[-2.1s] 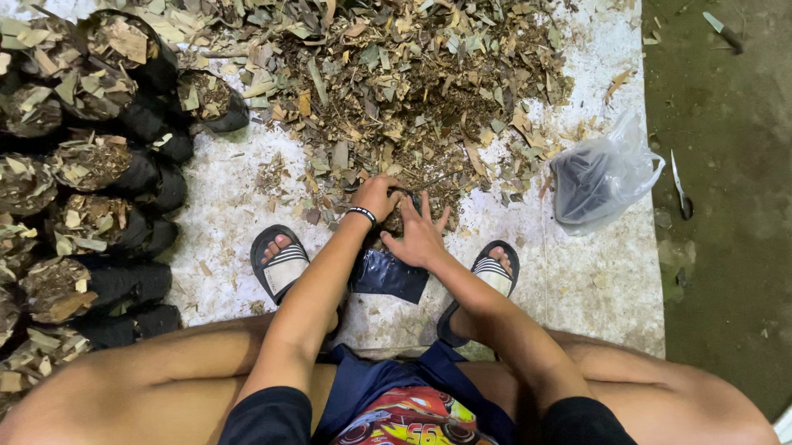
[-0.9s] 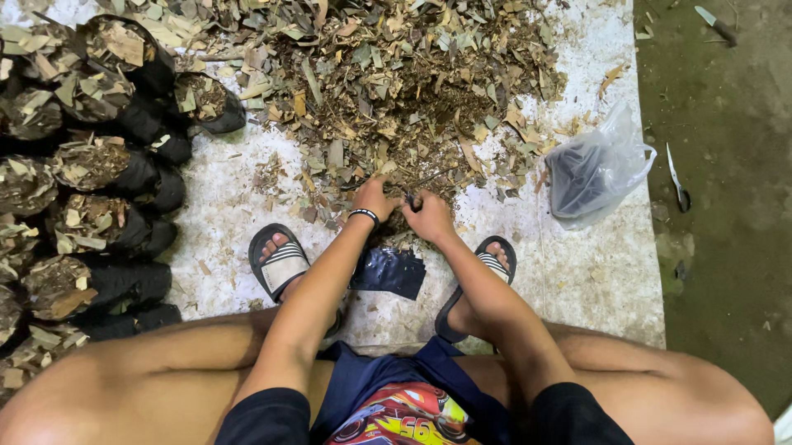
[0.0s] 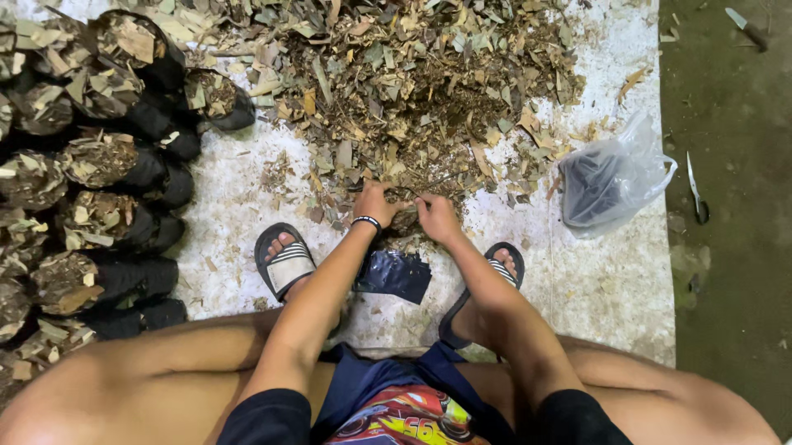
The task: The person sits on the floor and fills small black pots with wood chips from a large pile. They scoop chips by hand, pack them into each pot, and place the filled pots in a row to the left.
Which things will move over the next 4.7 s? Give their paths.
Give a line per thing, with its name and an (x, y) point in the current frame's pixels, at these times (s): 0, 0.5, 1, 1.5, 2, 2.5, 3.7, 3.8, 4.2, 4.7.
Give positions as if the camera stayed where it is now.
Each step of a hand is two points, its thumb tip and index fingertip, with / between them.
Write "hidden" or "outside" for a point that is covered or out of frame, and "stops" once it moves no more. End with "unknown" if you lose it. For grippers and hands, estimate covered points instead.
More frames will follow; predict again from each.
small black pot filled with chips: (405, 216) (395, 209) (398, 211) (396, 209) (396, 210) (392, 209) (401, 209) (402, 209) (398, 207) (395, 203)
left hand: (406, 205)/(392, 184) (385, 194)/(383, 186) (384, 191)/(382, 190) (386, 190)/(386, 188) (358, 194)/(359, 186) (373, 208)/(365, 208) (392, 207)/(387, 184) (393, 205)/(387, 184) (382, 176)/(371, 161) (287, 236)/(273, 218)
right hand: (417, 199)/(417, 198) (397, 189)/(401, 184) (392, 196)/(400, 190) (394, 193)/(402, 187) (390, 207)/(403, 174) (378, 209)/(399, 177) (411, 212)/(412, 193) (409, 212)/(415, 192) (419, 200)/(424, 202) (419, 189)/(418, 199)

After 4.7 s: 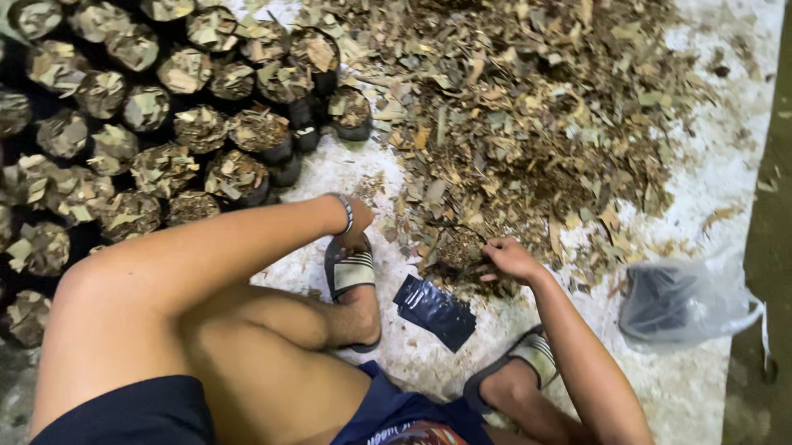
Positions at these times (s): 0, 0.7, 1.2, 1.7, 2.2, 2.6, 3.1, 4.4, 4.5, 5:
small black pot filled with chips: (459, 252) (301, 110) (358, 161) stops
stack of flat black plastic bags: (436, 311) (436, 311) (436, 311) (436, 311) (423, 307) (420, 306) (427, 307) (462, 323) stops
single flat black plastic bag: hidden hidden hidden hidden hidden (441, 361) (427, 347) stops
left hand: (360, 248)/(352, 229) (329, 254)/(349, 242) (334, 253)/(342, 240) (333, 249)/(339, 237) (331, 242)/(342, 234) (371, 239)/(380, 236) (397, 247)/(401, 242) (493, 243)/(472, 188) (498, 240)/(488, 188) (529, 175)/(553, 109)
right hand: (485, 247)/(481, 256) (344, 136)/(342, 147) (340, 154)/(336, 144) (394, 256)/(384, 245) (429, 312)/(428, 297) (435, 307)/(436, 303) (417, 294)/(432, 276) (503, 230)/(522, 220) (509, 223)/(513, 220) (576, 171)/(625, 136)

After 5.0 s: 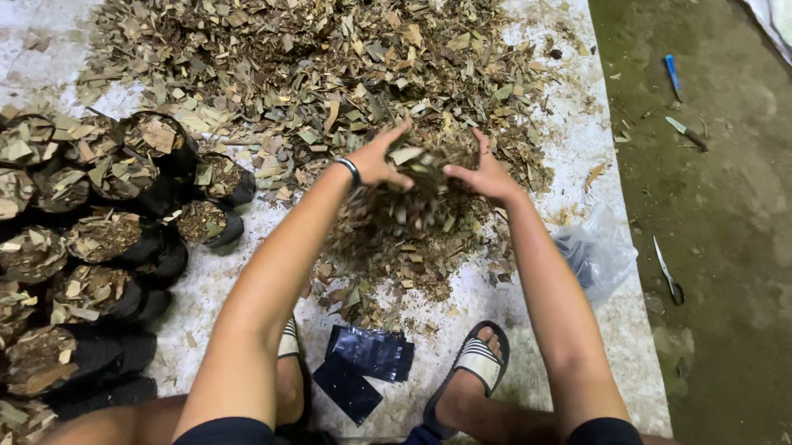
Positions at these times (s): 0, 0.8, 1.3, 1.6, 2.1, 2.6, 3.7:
left hand: (407, 188)/(406, 125) (399, 195)/(371, 173) (361, 249)/(391, 200) (383, 254)/(333, 230) (405, 210)/(374, 197) (418, 191)/(378, 158) (379, 262)/(374, 250)
right hand: (444, 173)/(475, 131) (434, 204)/(440, 190) (446, 209)/(452, 190) (426, 252)/(463, 227) (441, 219)/(445, 216) (447, 188)/(463, 171) (399, 341)/(391, 320)

